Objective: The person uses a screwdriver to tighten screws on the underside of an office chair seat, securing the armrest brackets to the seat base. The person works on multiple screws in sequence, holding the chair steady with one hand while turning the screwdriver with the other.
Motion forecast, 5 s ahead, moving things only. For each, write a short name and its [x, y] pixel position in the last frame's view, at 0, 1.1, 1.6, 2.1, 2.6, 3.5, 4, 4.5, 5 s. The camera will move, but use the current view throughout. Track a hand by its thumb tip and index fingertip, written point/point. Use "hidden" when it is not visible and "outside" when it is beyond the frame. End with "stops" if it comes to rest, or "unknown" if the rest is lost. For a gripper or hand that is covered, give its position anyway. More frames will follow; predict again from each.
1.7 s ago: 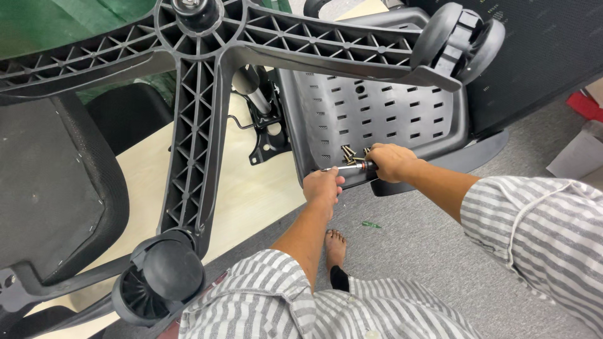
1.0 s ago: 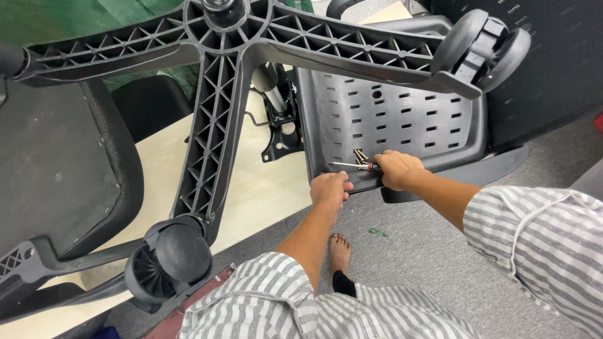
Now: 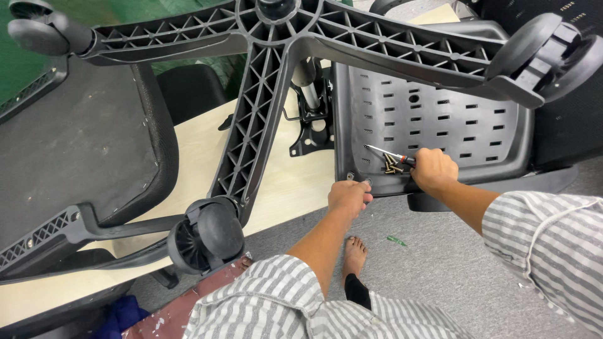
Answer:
screwdriver with red and black handle: [401, 158] [344, 158] [263, 155] [161, 168] [87, 169] [18, 210] [24, 198] [35, 204] [33, 205]
small metal screw: hidden hidden [249, 182] [152, 193] [81, 193] [24, 237] [34, 227] [46, 234] [41, 235]
left hand: [367, 183]/[369, 192] [325, 178]/[326, 177] [243, 186]/[247, 185] [146, 198]/[157, 191] [72, 199]/[87, 191] [35, 249]/[49, 245] [44, 254]/[58, 261] [10, 242]/[57, 252] [23, 237]/[59, 251]
right hand: [413, 171]/[418, 168] [328, 178]/[328, 178] [254, 180]/[255, 185] [150, 190]/[158, 190] [77, 193]/[85, 190] [21, 235]/[29, 233] [33, 222]/[38, 221] [42, 227]/[49, 225] [37, 229]/[46, 228]

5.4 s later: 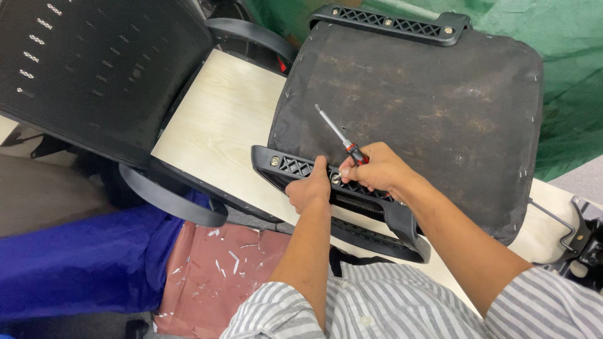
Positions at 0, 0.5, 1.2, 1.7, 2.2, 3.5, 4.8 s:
screwdriver with red and black handle: [351, 147] [339, 147] [330, 155] [336, 154] [330, 152] [358, 139] [368, 141]
small metal screw: [338, 178] [333, 175] hidden hidden hidden [347, 168] [356, 168]
left hand: [324, 158]/[307, 187] [326, 153]/[303, 186] [326, 154]/[314, 185] [324, 154]/[316, 181] [323, 155]/[313, 183] [337, 201]/[329, 158] [330, 206]/[331, 167]
right hand: [345, 175]/[344, 173] [338, 175]/[346, 174] [332, 176]/[348, 176] [332, 181]/[345, 175] [332, 176]/[346, 180] [349, 158]/[354, 169] [359, 159]/[362, 167]

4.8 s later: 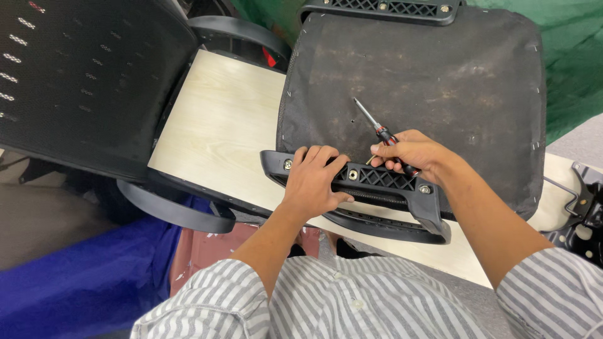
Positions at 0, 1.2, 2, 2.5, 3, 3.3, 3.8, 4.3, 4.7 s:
screwdriver with red and black handle: [381, 131] [373, 151] [373, 151] [365, 150] [346, 161] [347, 160] [390, 157] [385, 136] [398, 158]
small metal screw: [370, 159] [357, 180] [357, 179] hidden hidden hidden [356, 180] stops
left hand: [350, 201]/[347, 162] [349, 195]/[346, 153] [351, 196]/[346, 153] [351, 198]/[347, 155] [352, 196]/[347, 155] [352, 196]/[347, 156] [351, 199]/[348, 155] [356, 188]/[351, 178] [354, 185]/[353, 178]
right hand: [373, 150]/[376, 158] [362, 187]/[367, 184] [363, 182]/[365, 181] [350, 178]/[359, 179] [347, 178]/[364, 179] [348, 177]/[364, 181] [389, 177]/[393, 172] [398, 134]/[410, 109] [416, 157]/[421, 124]

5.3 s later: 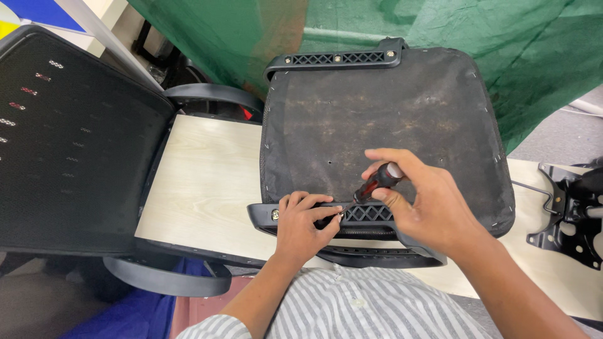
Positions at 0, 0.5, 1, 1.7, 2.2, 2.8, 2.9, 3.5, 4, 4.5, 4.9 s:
screwdriver with red and black handle: [366, 191] [351, 199] [351, 198] [362, 200] [353, 201] [346, 202] [347, 202] [356, 196] [358, 202] stops
left hand: [337, 218]/[337, 209] [337, 219]/[338, 210] [336, 219]/[340, 211] [336, 215]/[337, 207] [340, 220]/[338, 207] [342, 218]/[335, 212] [341, 218]/[336, 211] [342, 218]/[339, 209] [341, 219]/[339, 209] [342, 220]/[339, 209] [350, 223]/[339, 213]
right hand: [378, 193]/[373, 154] [361, 208]/[349, 169] [347, 213]/[349, 182] [369, 205]/[375, 176] [356, 206]/[363, 172] [351, 217]/[352, 194] [353, 213]/[354, 192] [344, 211]/[350, 191] [361, 207]/[367, 176] [347, 200]/[376, 183] [332, 197]/[378, 186]

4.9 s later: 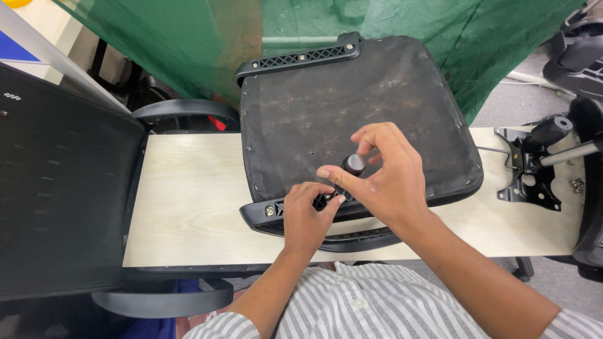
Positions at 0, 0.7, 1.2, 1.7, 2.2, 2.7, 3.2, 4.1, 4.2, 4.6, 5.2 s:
left hand: [342, 200]/[330, 193] [333, 197]/[331, 188] [330, 194]/[332, 187] [334, 208]/[332, 184] [334, 211]/[332, 186] [338, 205]/[332, 185] stops
right hand: [325, 171]/[363, 153] [342, 172]/[332, 153] [336, 176]/[330, 143] [334, 177]/[339, 144] [334, 174]/[346, 152] [338, 177]/[348, 153] [348, 169]/[346, 147] [353, 172]/[352, 152] [351, 173]/[350, 155] [341, 172]/[342, 149] [343, 172]/[342, 156]

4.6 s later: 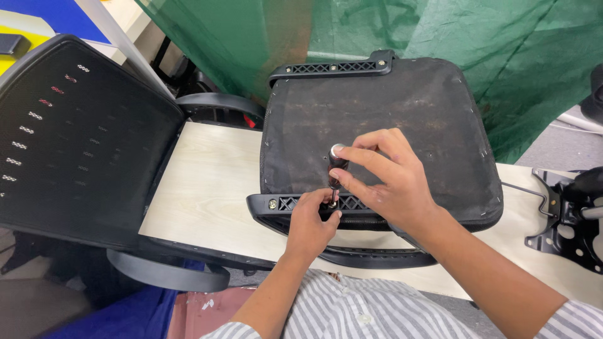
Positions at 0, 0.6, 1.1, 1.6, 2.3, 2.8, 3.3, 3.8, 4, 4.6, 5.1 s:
screwdriver with red and black handle: [336, 168] [338, 172] [342, 173] [347, 177] [346, 181] [346, 184] [351, 175] [342, 183] [345, 184] [342, 178] [340, 180]
right hand: [337, 174]/[339, 150] [337, 173]/[335, 156] [350, 178]/[339, 153] [343, 184]/[347, 167] [348, 186]/[349, 164] [333, 195]/[347, 162] [343, 182]/[349, 160] [335, 191]/[340, 165] [335, 191]/[339, 166] [341, 184]/[340, 156] [339, 189]/[338, 163]

